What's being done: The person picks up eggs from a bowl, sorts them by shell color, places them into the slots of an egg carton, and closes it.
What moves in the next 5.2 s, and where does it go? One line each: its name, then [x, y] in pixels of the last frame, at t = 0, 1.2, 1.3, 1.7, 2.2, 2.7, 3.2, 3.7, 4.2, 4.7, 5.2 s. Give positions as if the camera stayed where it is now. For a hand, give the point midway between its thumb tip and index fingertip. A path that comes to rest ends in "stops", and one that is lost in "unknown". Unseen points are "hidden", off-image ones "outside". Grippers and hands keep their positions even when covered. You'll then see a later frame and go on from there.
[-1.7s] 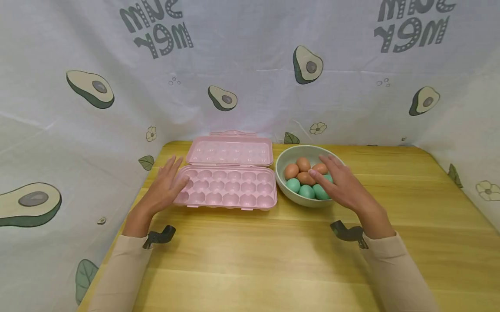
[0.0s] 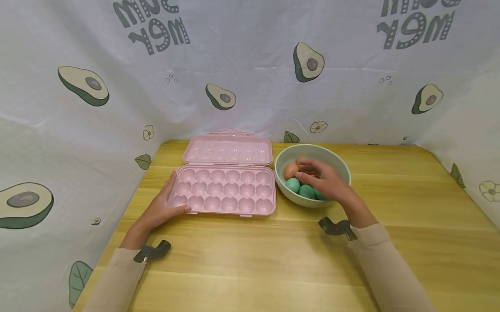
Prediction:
green egg: [292, 185] [292, 185] [292, 185] [294, 186] [294, 186] [294, 184] [295, 178] [294, 173] [286, 169] [272, 173] [268, 179]
right hand: [308, 169] [299, 181] [299, 183] [300, 188] [300, 187] [299, 184] [302, 180] [303, 172] [294, 169] [280, 174] [275, 181]

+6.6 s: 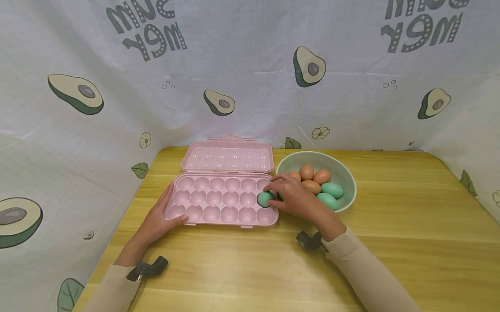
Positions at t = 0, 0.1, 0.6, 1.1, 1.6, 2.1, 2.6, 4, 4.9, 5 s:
green egg: [327, 201] [327, 201] [327, 201] [327, 201] [327, 201] [327, 201] [312, 200] [301, 195] [298, 193] [298, 192]
right hand: [276, 199] [275, 199] [277, 193] [296, 190] [318, 187] [325, 195] [323, 200] [305, 203] [304, 198] [304, 197]

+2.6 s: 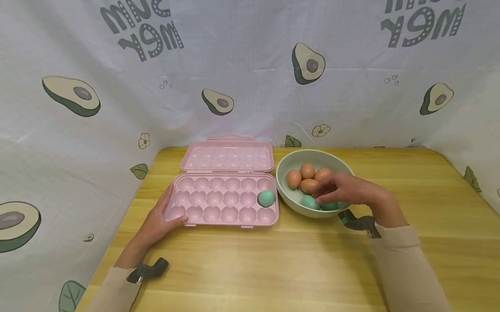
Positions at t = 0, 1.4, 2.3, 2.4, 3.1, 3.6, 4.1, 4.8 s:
green egg: [310, 202] [299, 197] [296, 195] [296, 194] [293, 188] [289, 185] [282, 180] [265, 178]
right hand: [324, 199] [306, 202] [305, 197] [304, 197] [301, 189] [299, 186] [292, 183] [275, 181]

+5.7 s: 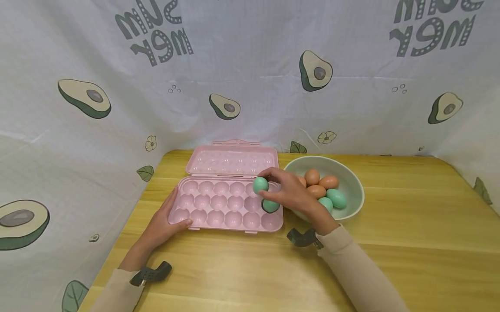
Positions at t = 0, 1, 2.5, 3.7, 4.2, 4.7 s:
green egg: [260, 185] [254, 198] [252, 203] stops
right hand: [267, 187] [263, 200] [263, 202] [272, 186] [289, 185] [309, 185]

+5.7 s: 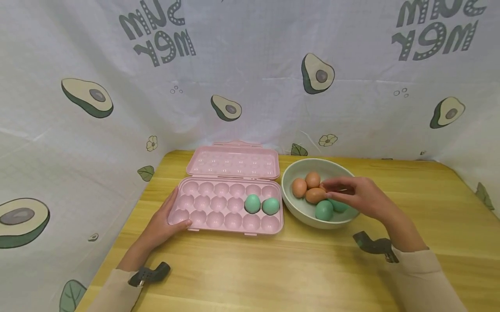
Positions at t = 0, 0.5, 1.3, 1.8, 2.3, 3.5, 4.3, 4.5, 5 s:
green egg: [324, 210] [324, 210] [324, 210] [320, 213] [317, 213] [318, 210] [312, 202] [309, 199] [301, 192]
right hand: [336, 192] [336, 198] [332, 207] [330, 213] [327, 215] [328, 211] [322, 202] [319, 200] [312, 193]

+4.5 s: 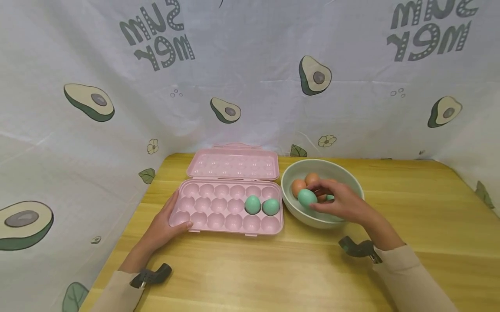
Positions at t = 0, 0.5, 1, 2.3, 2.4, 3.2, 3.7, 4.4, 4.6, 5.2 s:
green egg: [307, 198] [299, 191] [285, 187] [252, 187] [250, 188] [237, 195] [237, 200] stops
right hand: [318, 200] [311, 193] [294, 189] [260, 188] [259, 189] [244, 196] [244, 201] stops

